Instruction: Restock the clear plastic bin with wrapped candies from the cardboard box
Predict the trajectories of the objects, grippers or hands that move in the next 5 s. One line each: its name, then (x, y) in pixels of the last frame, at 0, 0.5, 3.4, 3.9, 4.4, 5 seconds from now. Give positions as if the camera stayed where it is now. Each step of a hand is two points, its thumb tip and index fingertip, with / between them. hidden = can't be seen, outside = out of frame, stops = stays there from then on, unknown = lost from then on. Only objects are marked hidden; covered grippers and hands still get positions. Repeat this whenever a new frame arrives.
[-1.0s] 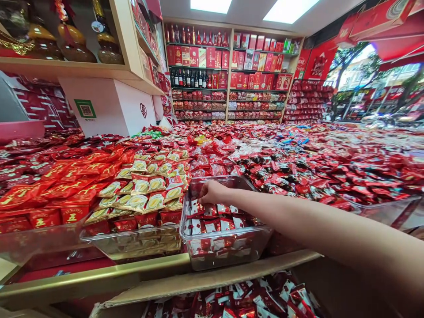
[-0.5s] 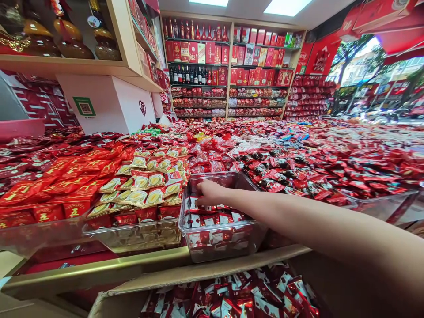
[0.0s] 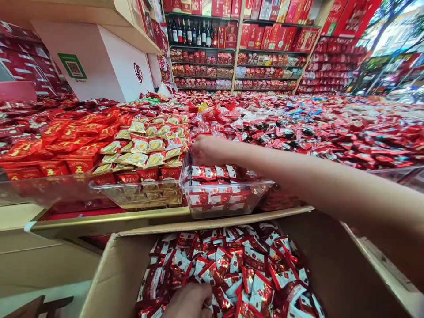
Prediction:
red and white wrapped candy: hidden (215, 274) (191, 149) hidden hidden hidden
left hand: (204, 315)/(211, 314) (212, 262)/(207, 267) unknown
right hand: (197, 163)/(197, 158) (223, 272)/(223, 267) (197, 162)/(196, 162) unknown

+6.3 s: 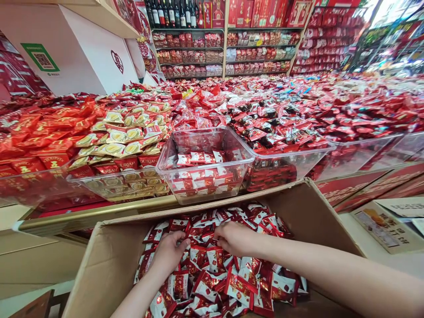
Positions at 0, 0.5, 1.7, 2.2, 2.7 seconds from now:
red and white wrapped candy: hidden (205, 232) (179, 139) (193, 157) hidden
left hand: (189, 239)/(190, 242) (197, 251)/(198, 249) unknown
right hand: (220, 243)/(217, 243) (207, 227)/(209, 230) (195, 144)/(192, 143) (207, 159)/(207, 156) (183, 157)/(190, 157)

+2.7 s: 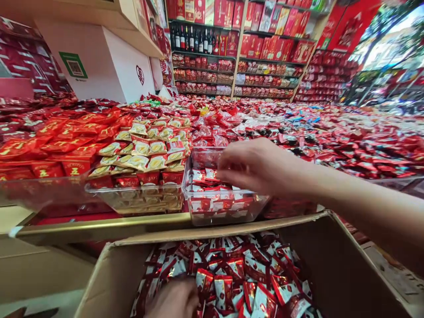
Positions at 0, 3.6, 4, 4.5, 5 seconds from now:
right hand: (221, 180)/(223, 179) (234, 210)/(232, 208) (232, 275)/(228, 267) (221, 261)/(228, 268) (248, 269)/(241, 265)

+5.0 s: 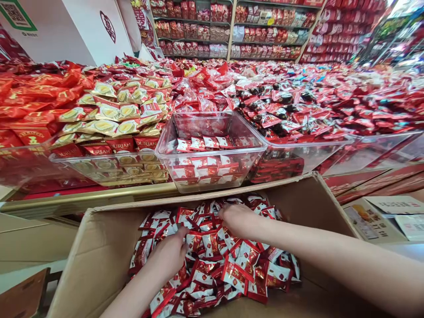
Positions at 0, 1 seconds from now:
left hand: (187, 246)/(191, 237) (175, 264)/(180, 256)
right hand: (232, 227)/(226, 225) (223, 241)/(217, 227)

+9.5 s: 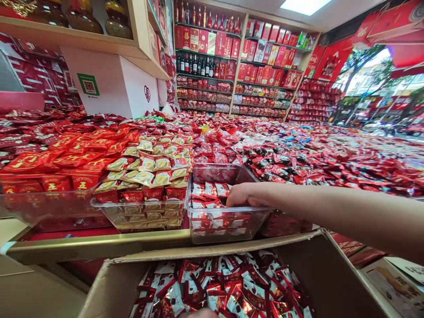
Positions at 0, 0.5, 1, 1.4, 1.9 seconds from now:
right hand: (229, 213)/(229, 216) (220, 215)/(215, 208) (217, 202)/(218, 197) (245, 290)/(238, 290) outside/(229, 314)

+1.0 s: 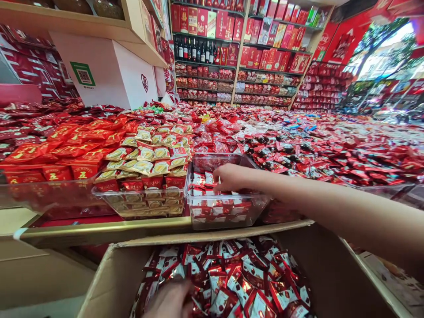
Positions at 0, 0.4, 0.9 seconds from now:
right hand: (216, 191)/(217, 187) (241, 272)/(234, 272) (234, 308)/(227, 293)

